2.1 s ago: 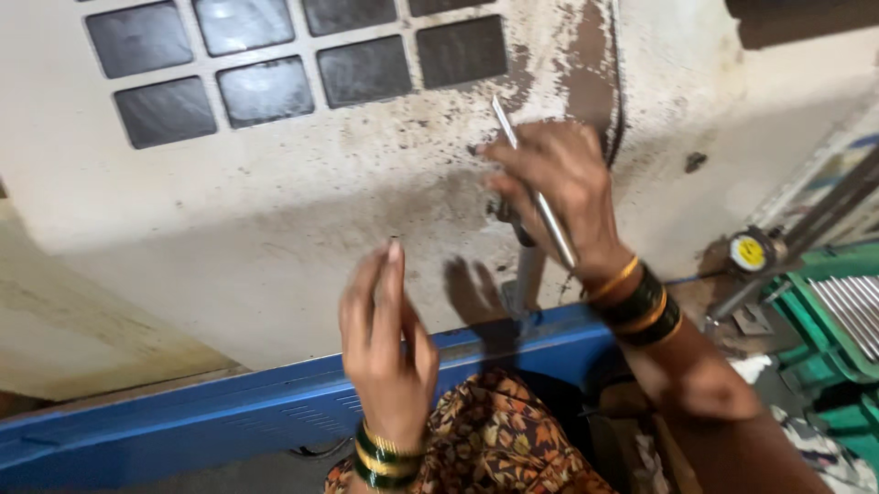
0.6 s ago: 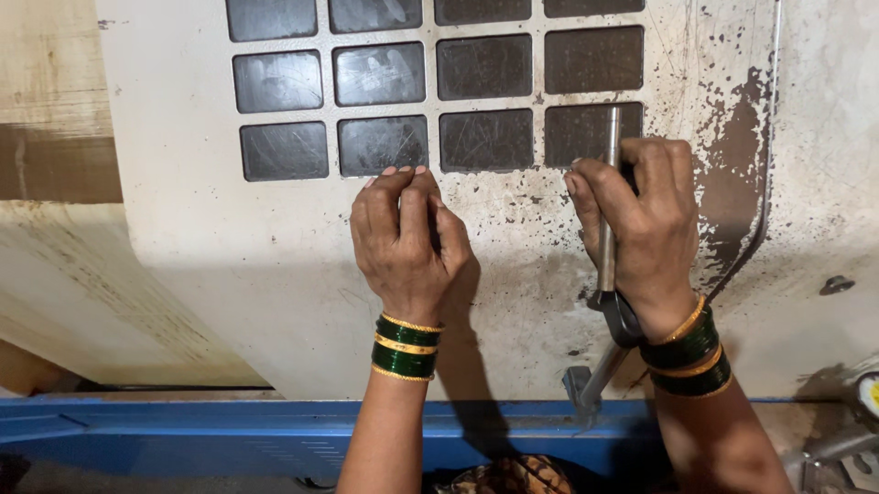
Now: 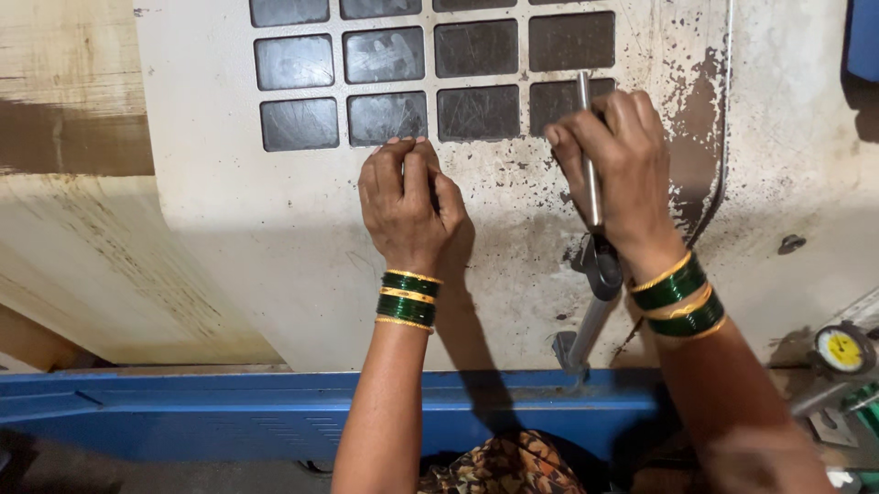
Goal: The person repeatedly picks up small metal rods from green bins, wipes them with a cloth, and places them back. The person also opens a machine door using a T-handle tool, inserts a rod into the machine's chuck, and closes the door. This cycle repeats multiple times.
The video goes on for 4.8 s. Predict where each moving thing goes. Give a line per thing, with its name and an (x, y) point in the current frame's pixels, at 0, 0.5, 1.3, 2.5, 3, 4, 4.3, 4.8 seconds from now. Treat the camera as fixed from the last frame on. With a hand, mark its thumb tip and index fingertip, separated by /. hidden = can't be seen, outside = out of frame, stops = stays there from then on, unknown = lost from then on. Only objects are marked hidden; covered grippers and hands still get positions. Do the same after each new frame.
steel rod: (589, 151) (565, 101) stops
right hand: (549, 127)/(567, 128) (536, 91)/(551, 82) (534, 96)/(543, 83) stops

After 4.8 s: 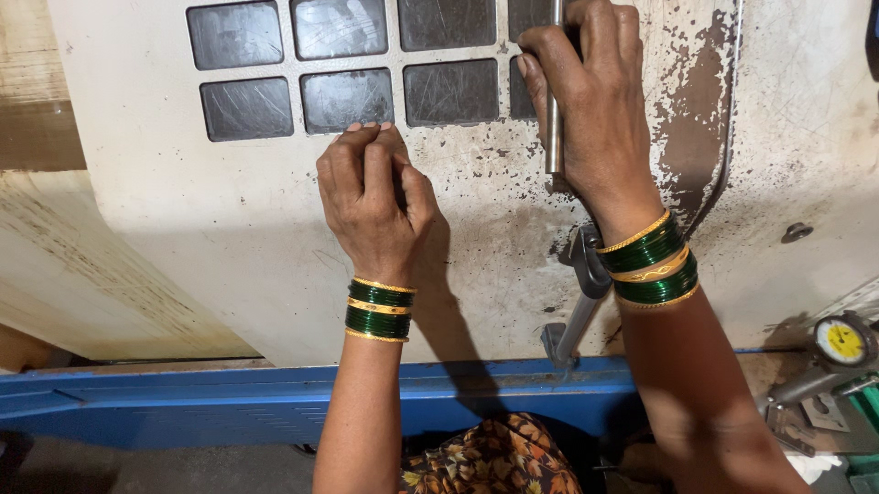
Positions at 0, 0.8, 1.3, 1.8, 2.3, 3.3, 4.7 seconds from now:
left hand: (400, 164)/(393, 136) (435, 204)/(411, 149) (522, 306)/(506, 250) (508, 326)/(503, 249) (516, 337)/(505, 251) (571, 341)/(566, 296) (568, 338)/(565, 310)

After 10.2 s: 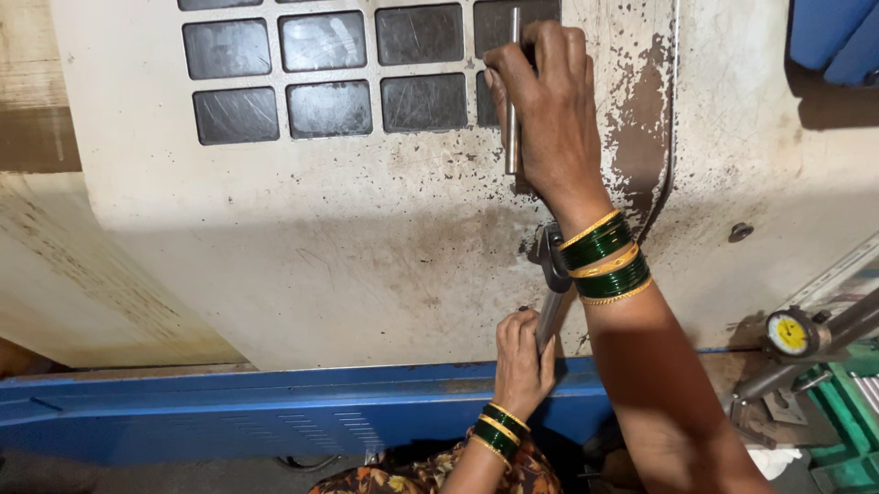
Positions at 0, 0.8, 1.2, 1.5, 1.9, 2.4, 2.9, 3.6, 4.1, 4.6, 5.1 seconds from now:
steel rod: (512, 92) (512, 95) (512, 92) (511, 91) (511, 93) (512, 95) (508, 96) (513, 91) (519, 161) (508, 190) (540, 226)
left hand: (551, 340)/(542, 318) (569, 328)/(560, 330) (565, 321)/(554, 331) (565, 324)/(555, 333) (564, 326)/(557, 331) (564, 325)/(557, 331) (563, 325)/(556, 330) (566, 327)/(558, 330) (569, 333)/(560, 335) (563, 329)/(556, 327) (562, 328)/(556, 330)
right hand: (488, 79)/(497, 65) (491, 82)/(498, 75) (490, 80)/(495, 71) (492, 80)/(497, 67) (488, 82)/(496, 71) (492, 82)/(498, 74) (490, 81)/(497, 72) (486, 75)/(495, 56) (478, 148)/(484, 130) (470, 186)/(479, 168) (493, 219)/(482, 217)

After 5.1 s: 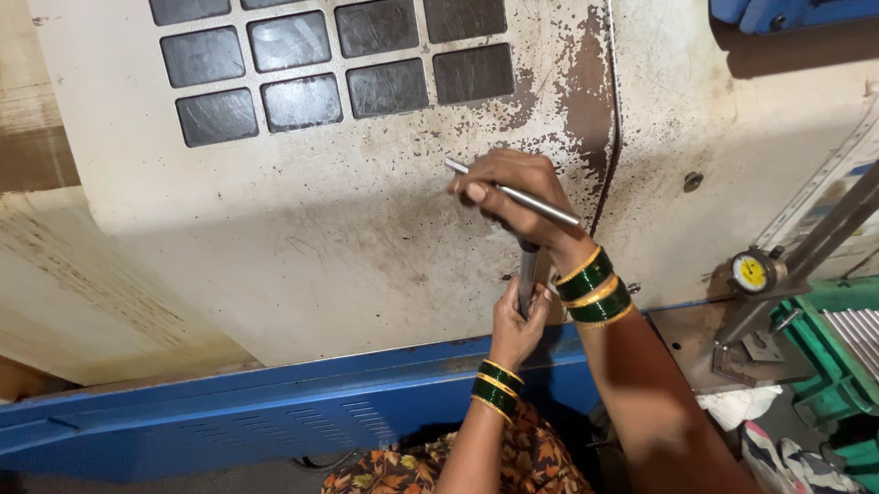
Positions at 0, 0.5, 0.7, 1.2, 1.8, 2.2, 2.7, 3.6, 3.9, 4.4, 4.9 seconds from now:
steel rod: (512, 192) (528, 226) (528, 227) (531, 225) (527, 216) stops
right hand: (469, 189)/(459, 191) (493, 213)/(482, 213) (494, 214)/(484, 210) (495, 205)/(487, 204) (493, 193)/(484, 191) (485, 195)/(480, 193) (482, 196)/(479, 192) (489, 193)/(484, 198) stops

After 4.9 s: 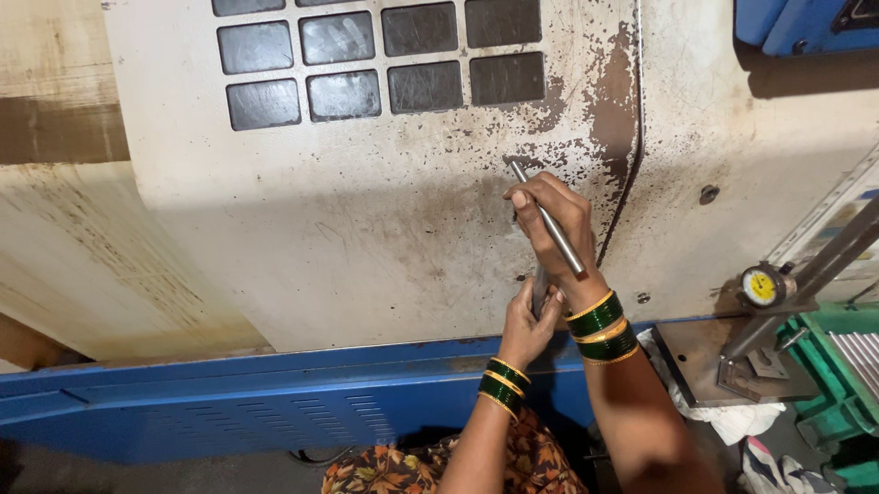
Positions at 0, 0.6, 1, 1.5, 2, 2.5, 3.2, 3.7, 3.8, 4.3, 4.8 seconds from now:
steel rod: (547, 217) (548, 220) (587, 230) (665, 265) (635, 289) (616, 257) (593, 161) (615, 188) (613, 188) (599, 158) (604, 145)
steel rod: hidden hidden hidden hidden (556, 142) (556, 142) (594, 140) (602, 156) (604, 159) (613, 176) (626, 167)
white sliding machine door with windows and handle: (389, 154) (389, 154) (394, 152) (387, 150) (343, 161) (349, 158) (380, 159) stops
left hand: (561, 294)/(553, 294) (558, 295)/(553, 293) (555, 289)/(550, 292) (521, 288)/(517, 295) (474, 300)/(473, 301) (461, 304)/(460, 305) (471, 301)/(469, 306) (469, 303)/(469, 308) stops
right hand: (515, 193)/(510, 196) (519, 195)/(512, 197) (581, 211)/(542, 217) (690, 236)/(629, 243) (628, 262)/(613, 269) (606, 239)/(606, 246) (588, 136)/(582, 153) (617, 152)/(606, 165) (611, 153)/(598, 169) (596, 151)/(589, 177) (615, 131)/(594, 146)

